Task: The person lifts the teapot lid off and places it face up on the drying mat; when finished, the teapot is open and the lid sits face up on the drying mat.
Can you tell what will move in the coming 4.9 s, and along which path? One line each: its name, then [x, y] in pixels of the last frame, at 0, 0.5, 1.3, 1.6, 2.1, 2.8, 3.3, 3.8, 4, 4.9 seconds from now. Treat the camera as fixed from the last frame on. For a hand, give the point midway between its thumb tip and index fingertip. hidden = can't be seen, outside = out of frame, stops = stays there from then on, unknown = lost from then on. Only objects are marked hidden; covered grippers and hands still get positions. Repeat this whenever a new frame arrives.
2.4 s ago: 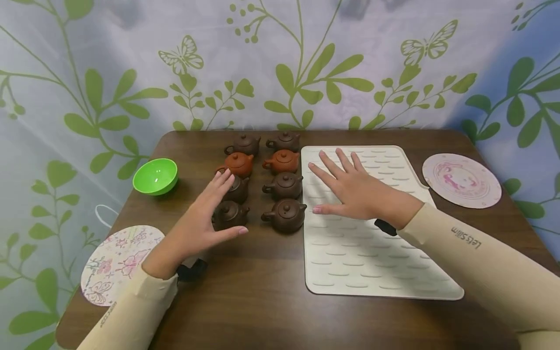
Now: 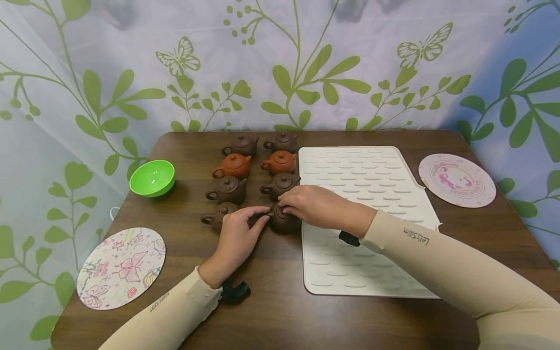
dark brown teapot lid: [284, 210] [285, 210] [289, 204] [293, 202] [295, 200] [300, 197] [307, 189] [313, 185] [319, 181] [369, 166]
right hand: [286, 209] [285, 208] [293, 203] [295, 201] [296, 197] [301, 200] [310, 192] [315, 186] [322, 182] [371, 164]

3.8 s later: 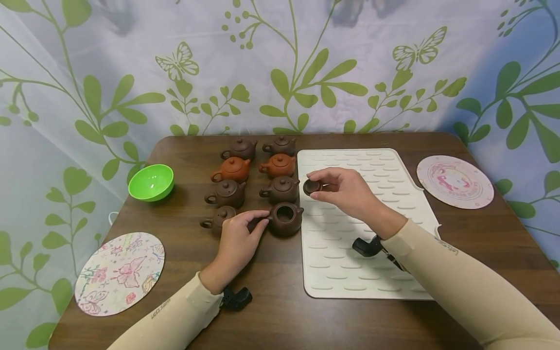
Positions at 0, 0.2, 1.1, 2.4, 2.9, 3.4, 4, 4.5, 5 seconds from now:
dark brown teapot lid: [312, 187] [318, 183] [367, 167] [377, 170] stops
left hand: [272, 217] [273, 217] [273, 218] [272, 219] [274, 221] [274, 221] [271, 216] [275, 205] [268, 186]
right hand: [314, 188] [321, 184] [369, 166] [380, 167] [385, 166] [384, 164] [365, 164] [337, 163] [298, 168]

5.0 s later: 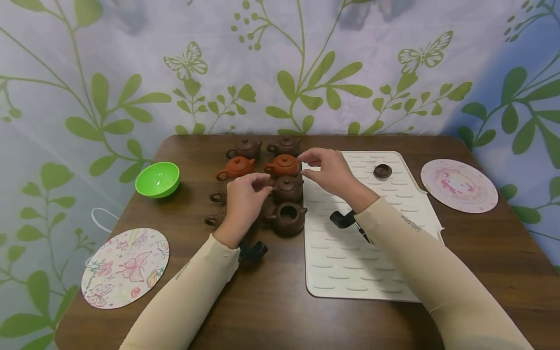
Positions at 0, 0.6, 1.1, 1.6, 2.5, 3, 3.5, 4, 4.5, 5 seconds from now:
dark brown teapot lid: [287, 184] [287, 184] [288, 184] [287, 184] [287, 183] [287, 182] [289, 179] [294, 175] [301, 173] [306, 171]
right hand: [305, 166] [288, 182] [288, 182] [288, 182] [287, 181] [288, 180] [291, 176] [296, 169] [301, 165] [305, 165]

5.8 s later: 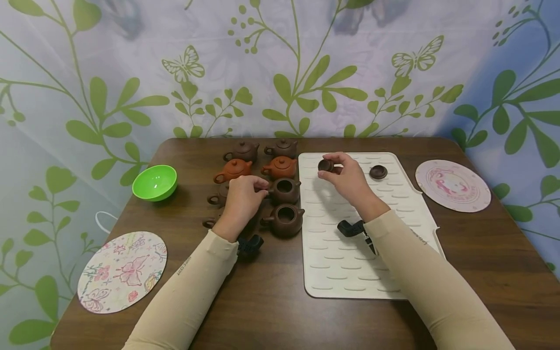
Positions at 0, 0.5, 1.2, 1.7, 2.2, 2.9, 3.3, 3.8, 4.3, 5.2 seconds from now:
dark brown teapot lid: [326, 166] [348, 160] [353, 170] stops
right hand: [325, 165] [349, 159] [354, 170] [356, 171] [356, 168] [353, 161] [342, 157] [305, 158] [287, 160] [282, 162]

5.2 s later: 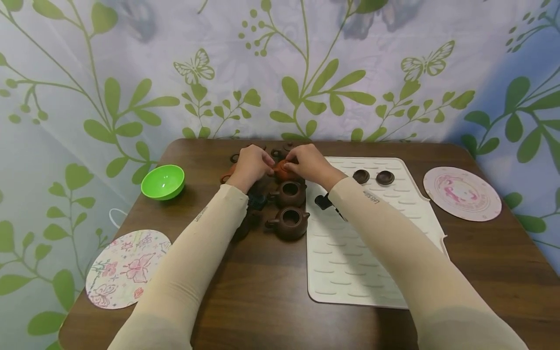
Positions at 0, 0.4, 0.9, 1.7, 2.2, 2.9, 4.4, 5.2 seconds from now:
orange-red teapot lid: [287, 165] [287, 165] [287, 165] [290, 159] [303, 151] [331, 153] [337, 174] [336, 174]
right hand: [289, 164] [289, 164] [289, 163] [292, 154] [301, 149] [328, 153] [336, 179] [336, 174]

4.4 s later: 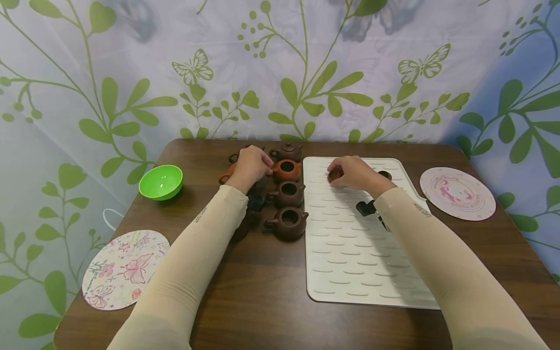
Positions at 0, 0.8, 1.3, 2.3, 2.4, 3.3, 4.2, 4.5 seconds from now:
left hand: [275, 169] [275, 169] [276, 169] [277, 148] [278, 144] [277, 150] stops
right hand: [334, 179] [334, 174] [333, 175] [320, 162] [317, 159] [290, 141] stops

